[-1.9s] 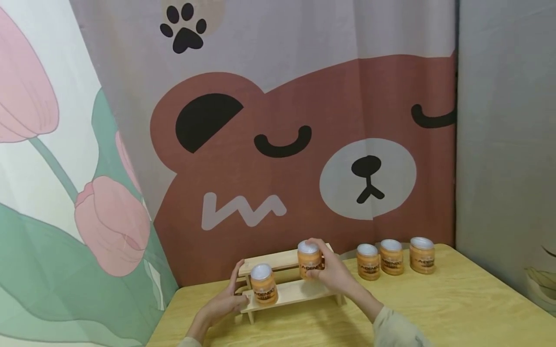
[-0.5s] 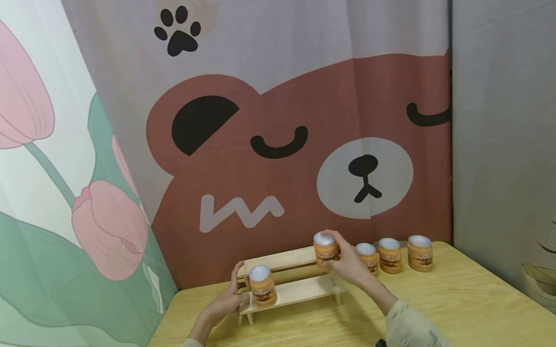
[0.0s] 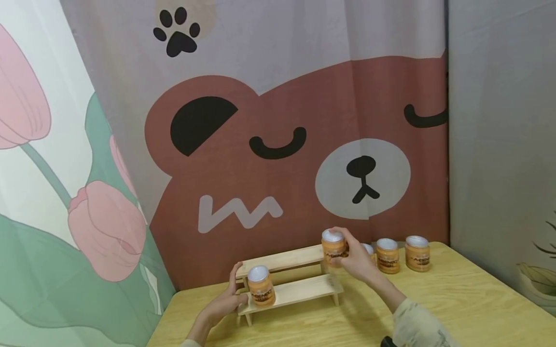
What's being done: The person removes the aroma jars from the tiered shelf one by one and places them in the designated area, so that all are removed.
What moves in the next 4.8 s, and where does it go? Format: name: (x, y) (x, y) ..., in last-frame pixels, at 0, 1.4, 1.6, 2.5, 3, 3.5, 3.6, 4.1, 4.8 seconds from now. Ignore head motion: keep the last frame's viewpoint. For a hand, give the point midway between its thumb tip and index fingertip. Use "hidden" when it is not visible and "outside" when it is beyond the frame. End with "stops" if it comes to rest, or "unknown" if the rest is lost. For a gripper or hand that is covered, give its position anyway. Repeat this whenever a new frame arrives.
orange aroma jar with white lid: (334, 248) (351, 249) (351, 249) (350, 257) (350, 264) (348, 272) (347, 272) (351, 273) (354, 275)
right hand: (333, 245) (352, 248) (351, 248) (350, 256) (352, 264) (350, 270) stops

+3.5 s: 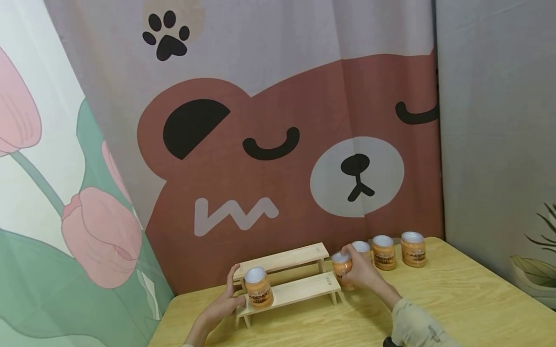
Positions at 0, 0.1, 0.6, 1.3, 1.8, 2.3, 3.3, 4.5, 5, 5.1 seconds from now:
right hand: (347, 268) (347, 269) (352, 270) (351, 270) (346, 256) (338, 246) (322, 254) (299, 274) (291, 281) (290, 281)

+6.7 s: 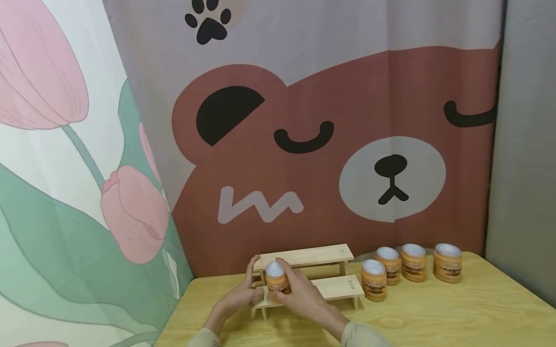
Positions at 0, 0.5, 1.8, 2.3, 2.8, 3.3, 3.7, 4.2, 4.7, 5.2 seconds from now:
orange aroma jar with white lid: (277, 280) (277, 280) (276, 277) (280, 276) (296, 277) (314, 279) (335, 280) (356, 282) (377, 282) (386, 287)
right hand: (276, 277) (274, 276) (274, 275) (278, 274) (292, 275) (311, 276) (332, 276) (354, 278) (374, 279) (383, 281)

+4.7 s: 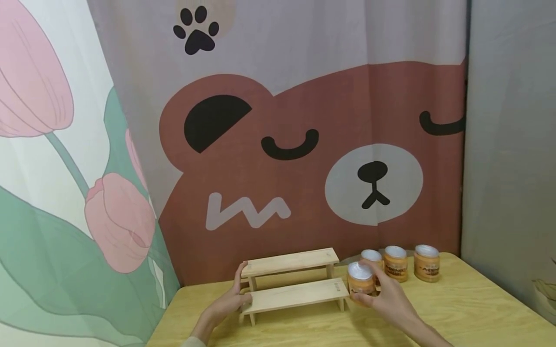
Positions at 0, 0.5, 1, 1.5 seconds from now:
orange aroma jar with white lid: (361, 282) (371, 287) (377, 290) hidden
right hand: (358, 279) (367, 282) (374, 285) unknown

